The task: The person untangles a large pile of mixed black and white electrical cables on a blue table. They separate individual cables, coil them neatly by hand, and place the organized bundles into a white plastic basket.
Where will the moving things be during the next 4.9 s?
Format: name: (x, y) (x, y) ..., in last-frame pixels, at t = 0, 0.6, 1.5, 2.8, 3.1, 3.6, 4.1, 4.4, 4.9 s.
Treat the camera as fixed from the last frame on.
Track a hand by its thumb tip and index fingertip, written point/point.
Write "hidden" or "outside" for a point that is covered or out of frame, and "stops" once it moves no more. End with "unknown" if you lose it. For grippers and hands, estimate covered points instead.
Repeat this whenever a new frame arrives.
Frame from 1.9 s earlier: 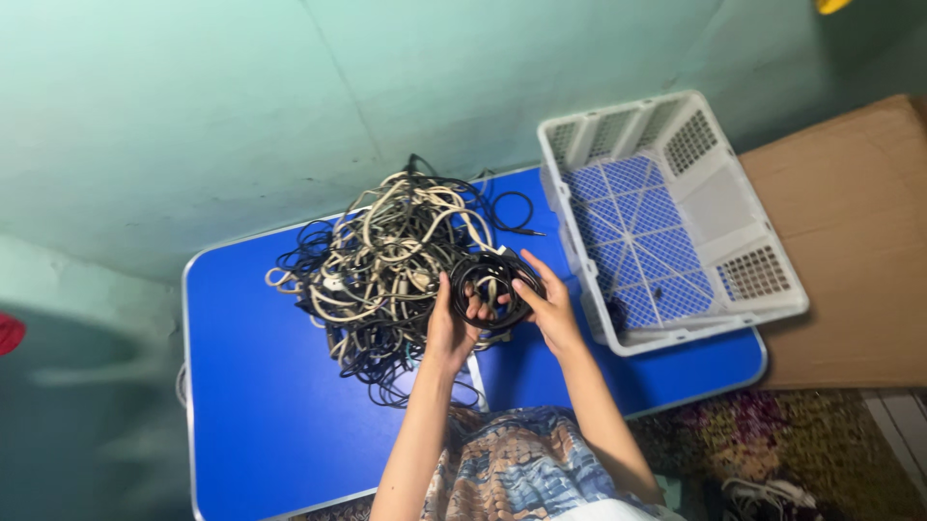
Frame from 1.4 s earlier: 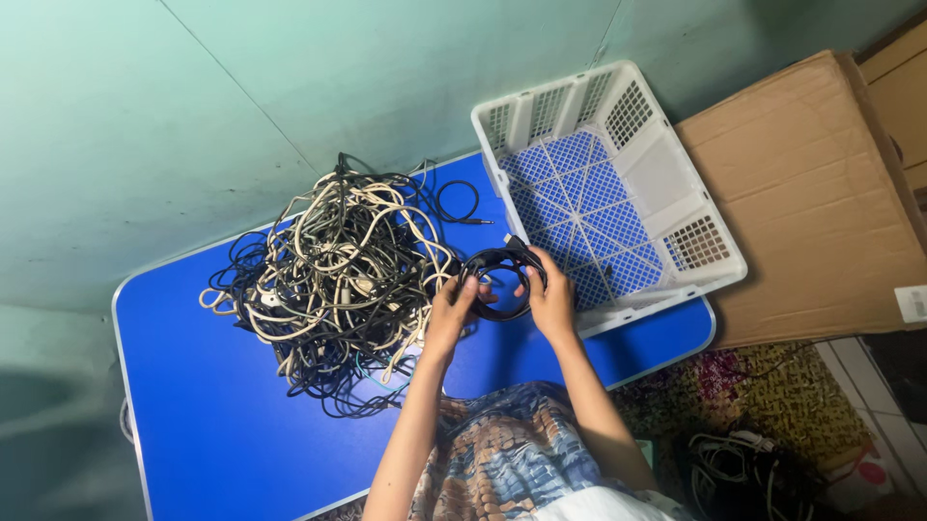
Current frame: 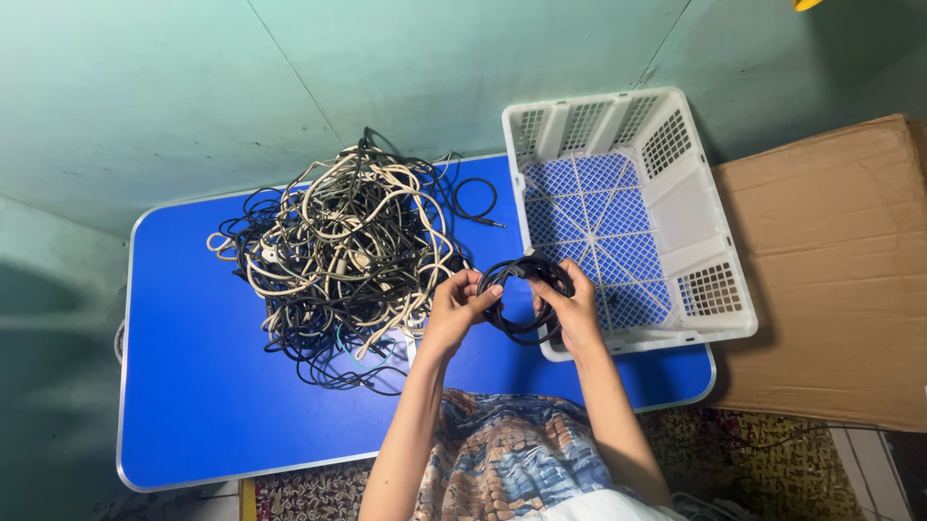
coiled black cable: (524, 298) (512, 300) (492, 287) (490, 287) (491, 289) (498, 292) (499, 295) (500, 296) (517, 295)
left hand: (497, 289)/(491, 289) (485, 301)/(487, 301) (473, 275)/(453, 272) (466, 273)/(460, 261) (462, 277)/(455, 266) (485, 267)/(468, 271) (487, 272)/(489, 275) (489, 268)/(485, 266) (503, 264)/(499, 260)
right hand: (530, 279)/(551, 284) (520, 283)/(536, 282) (502, 278)/(518, 284) (499, 276)/(503, 289) (497, 278)/(499, 282) (502, 283)/(506, 284) (508, 280)/(512, 294) (508, 277)/(507, 286) (524, 282)/(528, 269)

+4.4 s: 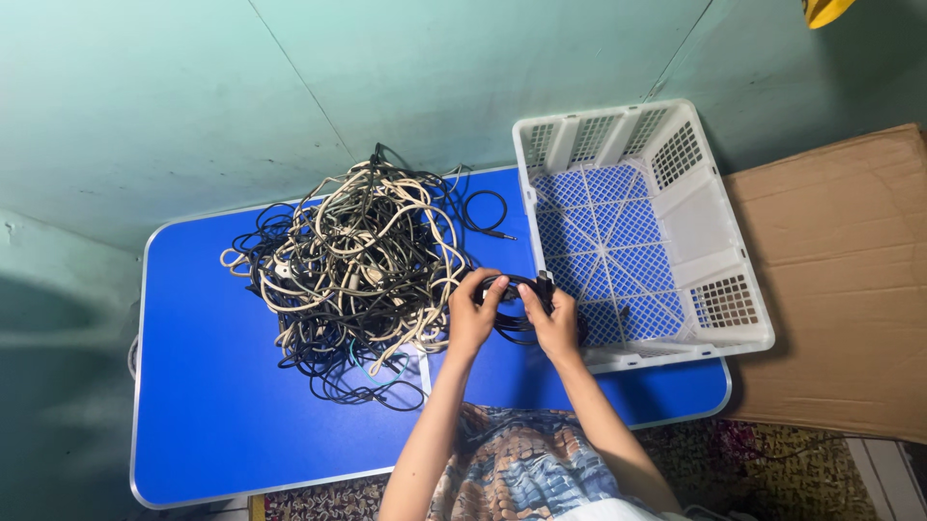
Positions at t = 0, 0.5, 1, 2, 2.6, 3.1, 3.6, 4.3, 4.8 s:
coiled black cable: (516, 307) (532, 307) (605, 309) (619, 319) stops
long thick black cable: hidden hidden hidden hidden hidden (409, 301) (423, 330) (153, 390) (311, 309)
tangled pile of black and white cables: (356, 272) (356, 272) (356, 272) (356, 272) (356, 272) (356, 272) (356, 272) (322, 281) (304, 282)
left hand: (505, 279)/(500, 277) (518, 275)/(514, 272) (463, 284)/(469, 279) (415, 304)/(425, 299) (441, 321)/(437, 317) (365, 318)/(363, 315) (393, 334)/(389, 322) (73, 425)/(122, 420) (259, 303)/(278, 300)
right hand: (523, 289)/(522, 298) (538, 294)/(542, 280) (606, 293)/(604, 294) (617, 304)/(644, 291) (474, 263)/(475, 251) (450, 310)/(457, 305) (456, 358)/(453, 363) (317, 229)/(274, 204) (350, 297)/(345, 300)

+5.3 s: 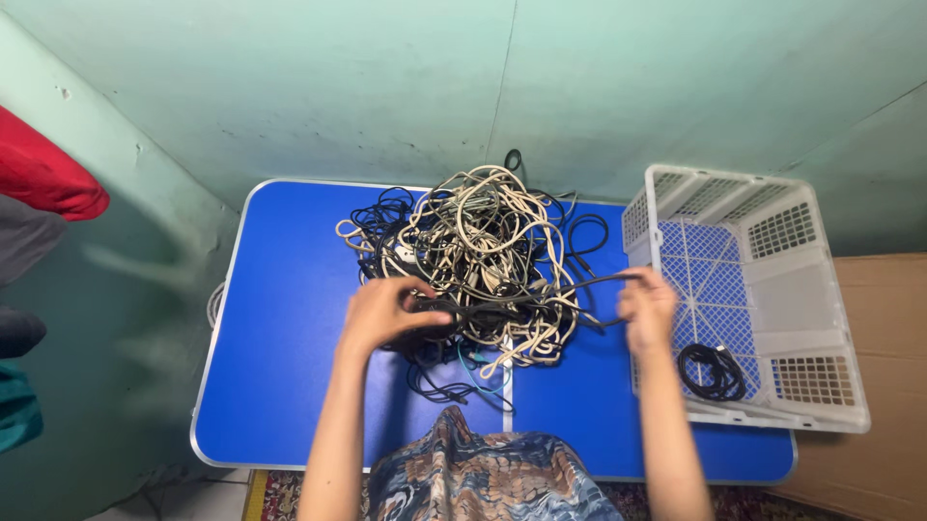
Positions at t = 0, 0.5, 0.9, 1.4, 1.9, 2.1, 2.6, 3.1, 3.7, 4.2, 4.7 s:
long thick black cable: (529, 295) (531, 258) (519, 248) (483, 291) (486, 281) (514, 282) (562, 261) (500, 293) (479, 289) (478, 281) (513, 271)
cable with white plug: (406, 252) (406, 252) (406, 252) (406, 252) (406, 252) (406, 252) (406, 252) (406, 252) (406, 252) (406, 252) (445, 288)
tangled pile of black and white cables: (466, 272) (473, 271) (473, 271) (473, 271) (473, 271) (473, 271) (473, 271) (473, 271) (472, 269) (472, 271) (485, 273)
left hand: (447, 318)/(428, 299) (312, 269)/(304, 278) (250, 272)/(247, 283) (398, 274)/(391, 284) (499, 264)/(491, 254) (453, 276)/(428, 216) (467, 300)/(467, 289) (447, 277)/(451, 262) (464, 313)/(448, 266) (381, 269)/(380, 263) (339, 253)/(338, 247)
right hand: (626, 284)/(623, 275) (772, 245)/(769, 249) (751, 255)/(757, 268) (581, 277)/(613, 246) (468, 316)/(463, 288) (545, 269)/(547, 269) (610, 247)/(599, 253) (552, 287)/(593, 265) (490, 294)/(483, 294) (584, 271)/(573, 286) (744, 272)/(723, 293)

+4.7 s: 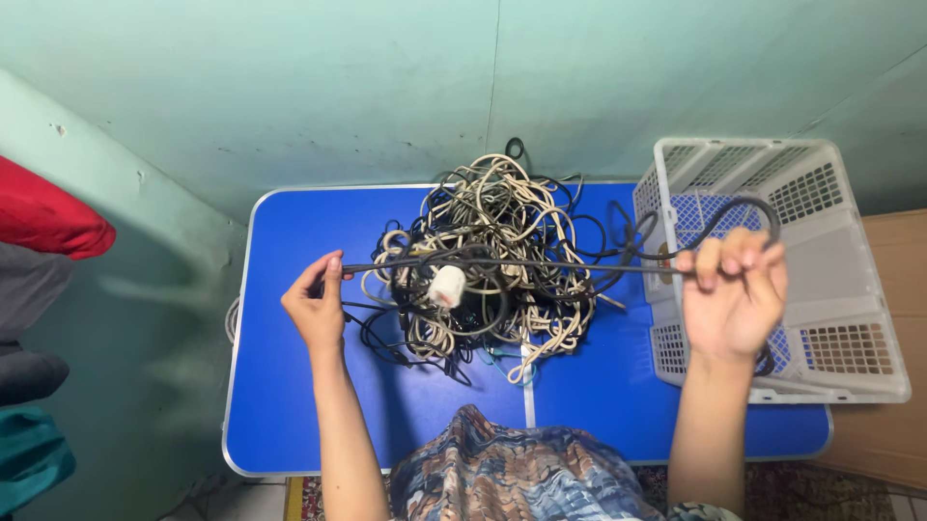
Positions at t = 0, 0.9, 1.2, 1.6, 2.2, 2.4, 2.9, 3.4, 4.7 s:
long thick black cable: (514, 263) (461, 270) (445, 264) (468, 273) (468, 287) (470, 293) (462, 318) (458, 327) (469, 321)
cable with white plug: (448, 285) (447, 283) (447, 283) (447, 283) (454, 300) (453, 308) (441, 320) (430, 330) (415, 328)
left hand: (339, 259)/(338, 253) (421, 306)/(410, 301) (414, 316)/(400, 303) (457, 288)/(449, 272) (476, 318)/(460, 316) (476, 324)/(470, 323) (454, 331)/(428, 327) (439, 321)/(415, 312) (428, 336)/(402, 310)
right hand: (756, 246)/(736, 270) (523, 243)/(519, 222) (468, 255)/(453, 236) (489, 268)/(494, 264) (482, 275)/(490, 273) (483, 277)/(489, 281) (470, 325)/(473, 328) (467, 338)/(474, 332) (493, 323)/(499, 325)

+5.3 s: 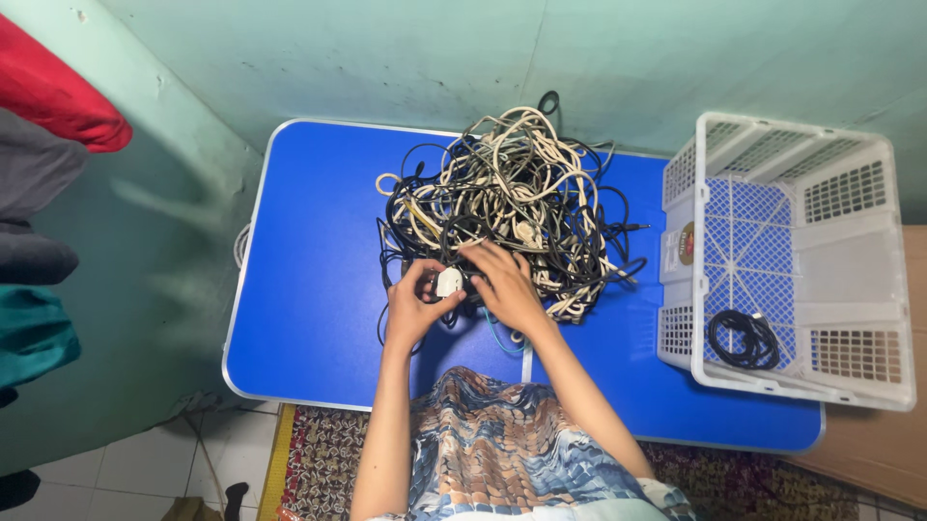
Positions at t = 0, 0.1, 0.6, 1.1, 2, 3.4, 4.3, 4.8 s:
long thick black cable: (475, 278) (472, 276) (484, 268) (494, 256) (563, 269) (522, 224) (495, 270) (503, 271)
cable with white plug: (449, 282) (452, 284) (464, 275) (448, 232) (479, 228) (480, 144) (460, 200) (442, 216)
left hand: (462, 295)/(442, 272) (466, 300)/(445, 275) (483, 290)/(451, 260) (463, 268)/(438, 250) (490, 265)/(482, 269) (476, 165)/(480, 180) (404, 216)/(412, 231) (424, 253)/(427, 263)
right hand: (474, 279)/(466, 246) (468, 285)/(462, 258) (478, 277)/(478, 263) (526, 261)/(528, 254) (662, 255)/(670, 238) (549, 222)/(541, 247) (510, 287)/(503, 265) (537, 266)/(521, 271)

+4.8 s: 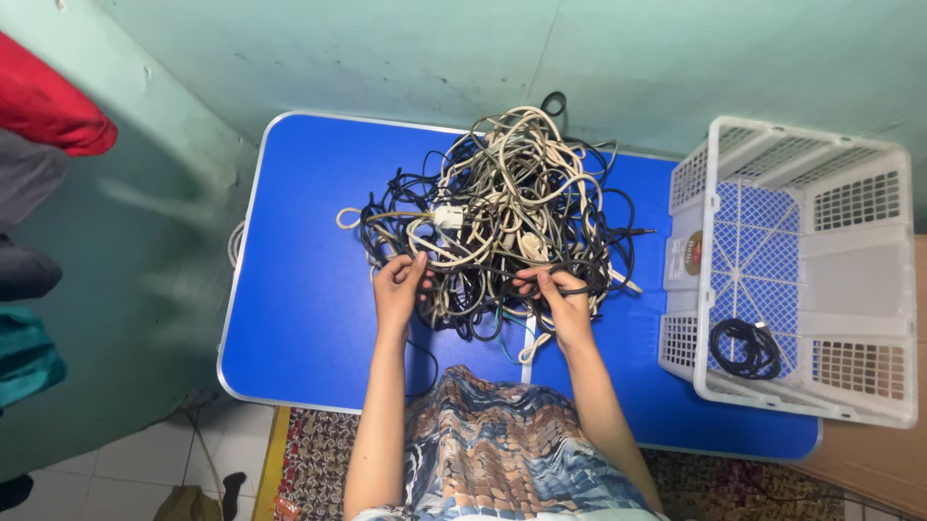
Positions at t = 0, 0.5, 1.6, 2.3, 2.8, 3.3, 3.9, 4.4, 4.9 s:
long thick black cable: (504, 276) (491, 316) (482, 311) (473, 302) (469, 299) (466, 270) (504, 289) (543, 278) (521, 271)
cable with white plug: (448, 217) (448, 217) (448, 217) (448, 217) (448, 217) (448, 217) (434, 229) (425, 238) (425, 238)
tangled pile of black and white cables: (497, 226) (493, 224) (490, 226) (495, 229) (495, 229) (492, 228) (489, 229) (489, 237) (481, 240)
left hand: (423, 257)/(426, 266) (437, 288)/(431, 286) (415, 296)/(400, 296) (451, 299)/(450, 294) (435, 298)/(434, 287) (427, 230)/(427, 243) (391, 257)/(407, 267) (437, 261)/(450, 263) (473, 258)/(486, 251)
right hand: (539, 272)/(522, 277) (496, 336)/(487, 318) (508, 327)/(497, 276) (482, 293)/(461, 250) (472, 275)/(470, 254) (477, 276)/(472, 261) (546, 283)/(542, 271) (582, 295)/(592, 264) (559, 277)/(558, 249)

